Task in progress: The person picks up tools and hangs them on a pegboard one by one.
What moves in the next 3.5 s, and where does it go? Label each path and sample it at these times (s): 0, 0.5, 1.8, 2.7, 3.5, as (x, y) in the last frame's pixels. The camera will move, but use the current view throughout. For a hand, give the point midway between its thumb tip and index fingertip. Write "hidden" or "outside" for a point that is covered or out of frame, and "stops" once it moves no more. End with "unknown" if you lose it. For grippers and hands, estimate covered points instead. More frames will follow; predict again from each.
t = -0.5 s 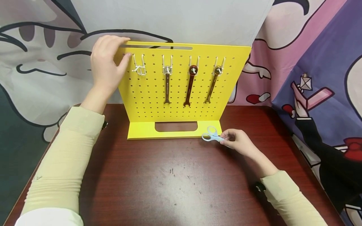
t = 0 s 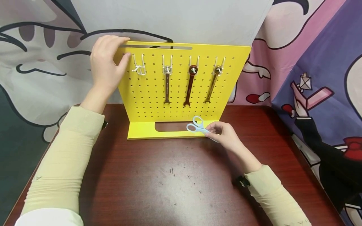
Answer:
light blue scissors: (201, 129) (182, 118) (148, 80) (144, 80) (142, 80)
right hand: (206, 133) (186, 123) (150, 88) (144, 88) (154, 96)

